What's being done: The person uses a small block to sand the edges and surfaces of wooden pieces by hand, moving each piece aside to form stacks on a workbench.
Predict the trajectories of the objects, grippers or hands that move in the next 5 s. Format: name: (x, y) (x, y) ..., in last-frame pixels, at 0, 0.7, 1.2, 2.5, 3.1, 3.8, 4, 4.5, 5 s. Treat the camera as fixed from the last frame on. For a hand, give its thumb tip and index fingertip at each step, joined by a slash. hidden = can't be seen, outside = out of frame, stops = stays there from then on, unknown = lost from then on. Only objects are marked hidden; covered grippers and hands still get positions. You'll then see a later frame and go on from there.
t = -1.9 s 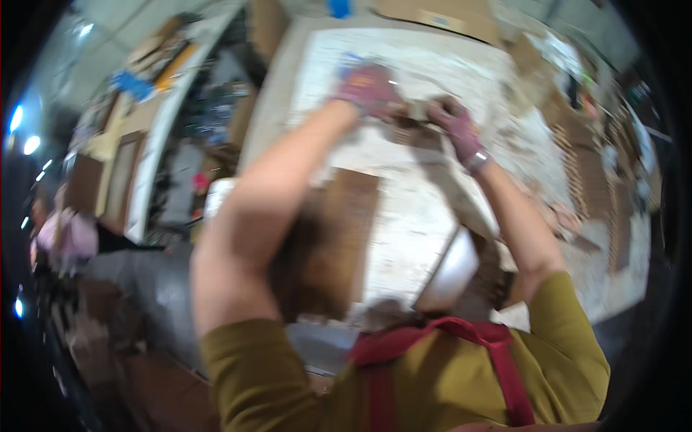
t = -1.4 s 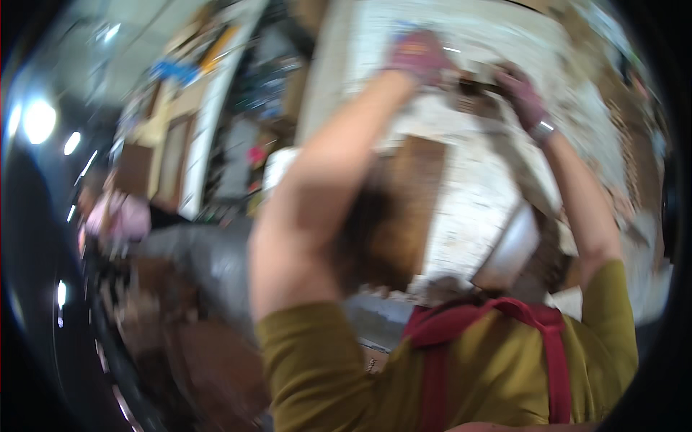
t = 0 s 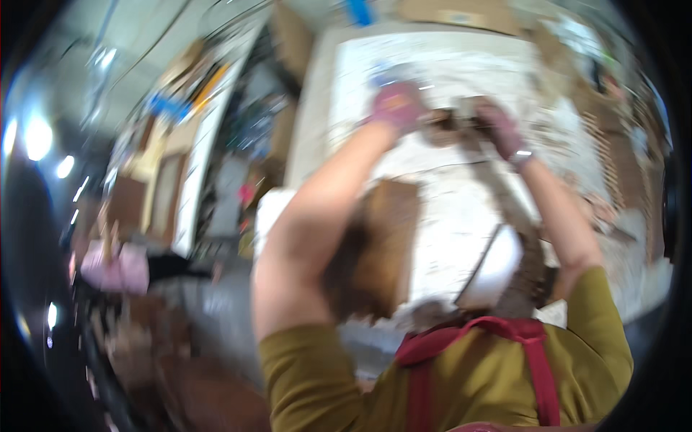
small sanding block: (465, 108) (457, 108) (474, 100) (470, 99) (488, 103) (616, 278) (605, 272) (597, 267) (596, 307)
brown wooden slat with pegs: hidden (551, 292) (551, 292) (551, 292) (551, 292) (574, 283) (566, 279) stops
small brown applicator stick: hidden (445, 104) (445, 112) (454, 102) (445, 118) (453, 126) stops
left hand: (425, 113)/(423, 107) (435, 105)/(428, 100) (431, 110)/(428, 103) (434, 99)/(439, 90) (440, 106)/(431, 76) (568, 299)/(581, 268) (566, 299)/(576, 269) (566, 301)/(580, 272) (570, 289)/(579, 267)
right hand: (485, 108)/(477, 106) (462, 105)/(464, 103) (481, 100)/(473, 97) (476, 93)/(473, 92) (500, 103)/(493, 102) (623, 279)/(621, 267) (613, 271)/(609, 261) (603, 266)/(601, 256) (598, 308)/(601, 297)

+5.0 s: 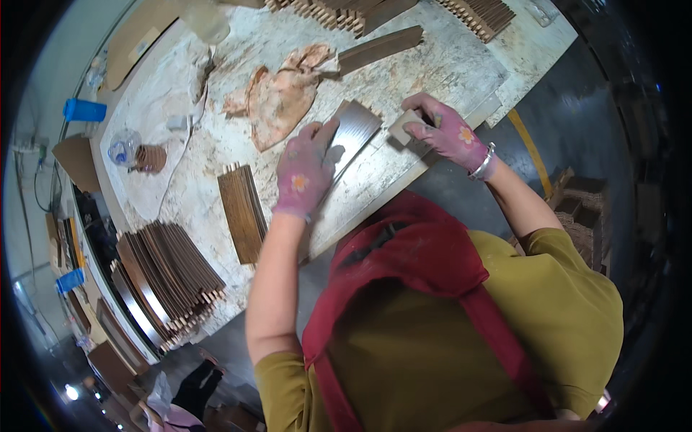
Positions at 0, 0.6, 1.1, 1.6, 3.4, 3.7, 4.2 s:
small sanding block: (405, 127) (332, 211) (404, 92) hidden (352, 111) (342, 114) (309, 176)
stained orange-white rag: (281, 97) (281, 97) (281, 97) (281, 97) (303, 175) (292, 182) (197, 169)
brown wooden slat with pegs: (344, 140) (344, 143) (343, 144) (344, 163) (329, 155) (323, 154) (339, 148)
left hand: (343, 148)/(334, 120) (339, 145)/(337, 114) (342, 145)/(340, 119) (388, 165)/(362, 138) (305, 183)/(292, 163) (286, 179)/(273, 171) (197, 178)/(179, 161)
right hand: (405, 127)/(406, 113) (334, 209)/(326, 196) (403, 95)/(403, 79) (305, 197)/(288, 203) (364, 102)/(350, 95) (353, 105)/(344, 101) (312, 166)/(299, 157)

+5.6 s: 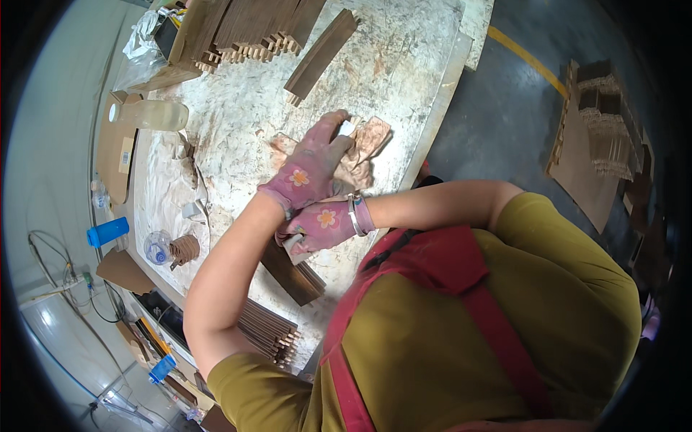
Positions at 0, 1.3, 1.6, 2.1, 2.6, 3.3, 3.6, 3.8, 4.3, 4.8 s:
small sanding block: (296, 248) (371, 95) (350, 110) (368, 129) (280, 210) (294, 199) (293, 189) (293, 182) (292, 166) (297, 115)
stained orange-white rag: (355, 151) (254, 173) stops
brown wooden slat with pegs: hidden (334, 180) (337, 173) (334, 172) (323, 200) (321, 194) (324, 200) (325, 204) (317, 202) (326, 180)
left hand: (346, 176)/(350, 142) (313, 199)/(301, 181) (349, 194)/(315, 164) (349, 191)/(316, 164) (374, 195)/(358, 175) (374, 189)/(357, 171) (378, 188)/(364, 176) (374, 185)/(355, 170) (350, 212)/(297, 204) (344, 212)/(293, 203)
right hand: (297, 249)/(287, 238) (376, 81)/(364, 76) (347, 103)/(347, 93) (366, 128)/(367, 113) (278, 213)/(268, 201) (301, 201)/(287, 192) (317, 238)/(308, 244) (294, 223)/(286, 232) (291, 163)/(284, 150) (288, 114)/(289, 108)

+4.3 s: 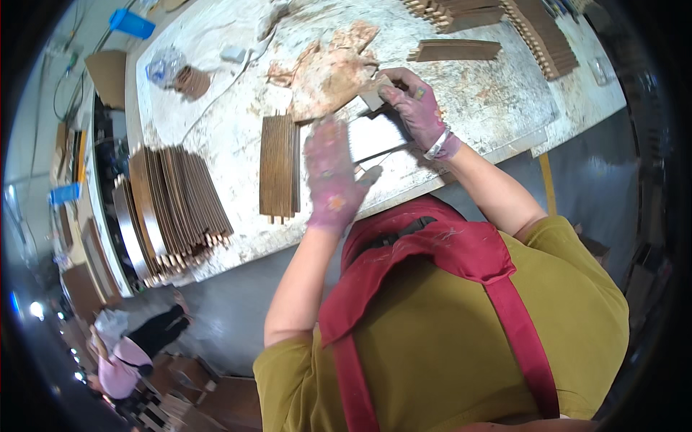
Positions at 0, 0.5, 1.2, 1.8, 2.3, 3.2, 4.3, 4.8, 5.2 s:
small sanding block: (375, 93) (414, 66) (364, 97) (466, 85) (464, 93) (447, 112) (423, 78) (444, 133) (358, 160)
brown wooden slat with pegs: (370, 135) (384, 128) (373, 138) (298, 141) (283, 155) hidden hidden hidden hidden
left hand: (378, 168)/(344, 125) (371, 165)/(343, 121) (378, 167)/(359, 124) (317, 172)/(277, 135) (309, 178)/(274, 141) (388, 132)/(397, 107) (385, 124)/(392, 102) (388, 124)/(387, 95) (391, 123)/(396, 93)
right hand: (382, 89)/(379, 78) (415, 58)/(410, 57) (375, 91)/(373, 81) (476, 83)/(471, 72) (473, 90)/(466, 84) (447, 114)/(455, 102) (423, 72)/(424, 65) (446, 134)/(447, 118) (357, 168)/(358, 147)

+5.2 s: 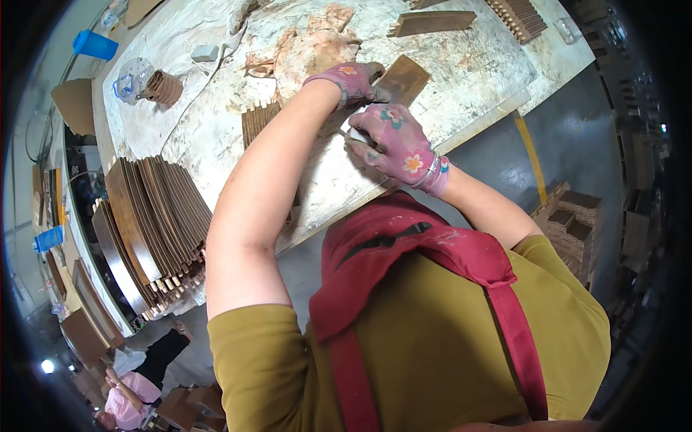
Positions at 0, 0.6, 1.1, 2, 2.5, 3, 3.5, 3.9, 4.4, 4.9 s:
small sanding block: (358, 137) (397, 172) (390, 68) (383, 91) (317, 152) (376, 103) (435, 61) (408, 59) (403, 41) (403, 36)
stained orange-white rag: (310, 52) (310, 52) (325, 49) (263, 114) (407, 73) (410, 66) (298, 74) (351, 141) (301, 55) (300, 61)
brown wooden slat with pegs: (384, 99) (388, 101) (375, 111) (395, 101) (382, 109) (392, 105) (402, 96) (389, 106) (390, 88) (390, 85)
left hand: (381, 99)/(379, 70) (394, 98)/(382, 75) (327, 57)/(316, 42) (289, 126)/(277, 109) (413, 78)/(412, 55) (429, 77)/(417, 55) (335, 65)/(316, 44) (369, 161)/(382, 131) (326, 102)/(298, 62) (269, 184)/(236, 162)
right hand: (358, 146)/(356, 123) (406, 176)/(402, 158) (401, 77)/(394, 69) (388, 90)/(376, 88) (324, 164)/(316, 147) (324, 157)/(309, 131) (444, 50)/(427, 51) (407, 60)/(398, 42) (417, 29)/(401, 27) (417, 27)/(402, 24)

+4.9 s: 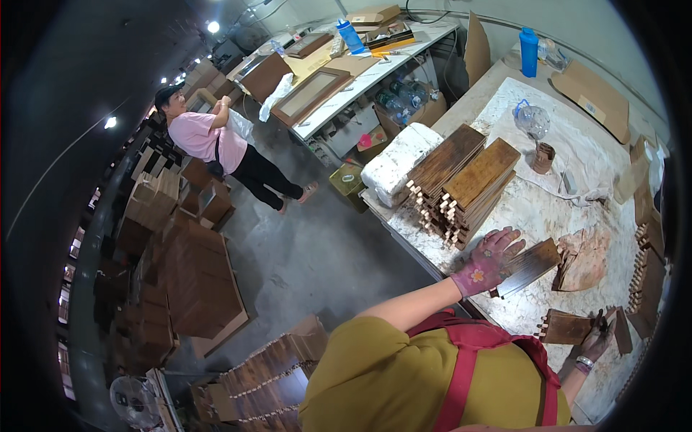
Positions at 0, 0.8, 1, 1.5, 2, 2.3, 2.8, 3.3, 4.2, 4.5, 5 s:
small sanding block: (605, 319) (533, 301) (541, 288) (519, 257) (508, 247) (516, 240) (591, 311) (591, 371) (583, 365) (540, 353) (588, 358)
brown wooden slat with pegs: (571, 328) (576, 323) (576, 323) (576, 323) (576, 323) (576, 323) (576, 323) (584, 336) (582, 335) (574, 333) (572, 333)
small stack of wooden slats: (524, 269) (524, 269) (527, 269) (503, 242) (499, 230) (497, 222) stops
left hand: (513, 272)/(522, 243) (504, 266)/(505, 242) (510, 275)/(516, 255) (490, 258)/(487, 234) (469, 302)/(477, 291) (478, 290)/(483, 273) (486, 303)/(498, 298) (555, 344)/(580, 318) (558, 338)/(578, 311) (566, 329)/(581, 314) (568, 325)/(582, 311)
right hand: (614, 324)/(613, 313) (547, 301)/(542, 292) (545, 290)/(539, 284) (530, 250)/(520, 246) (518, 248)/(518, 240) (527, 237)/(518, 234) (602, 317)/(600, 303) (597, 372)/(596, 367) (586, 364)/(590, 361) (540, 353)/(547, 345) (586, 358)/(590, 355)

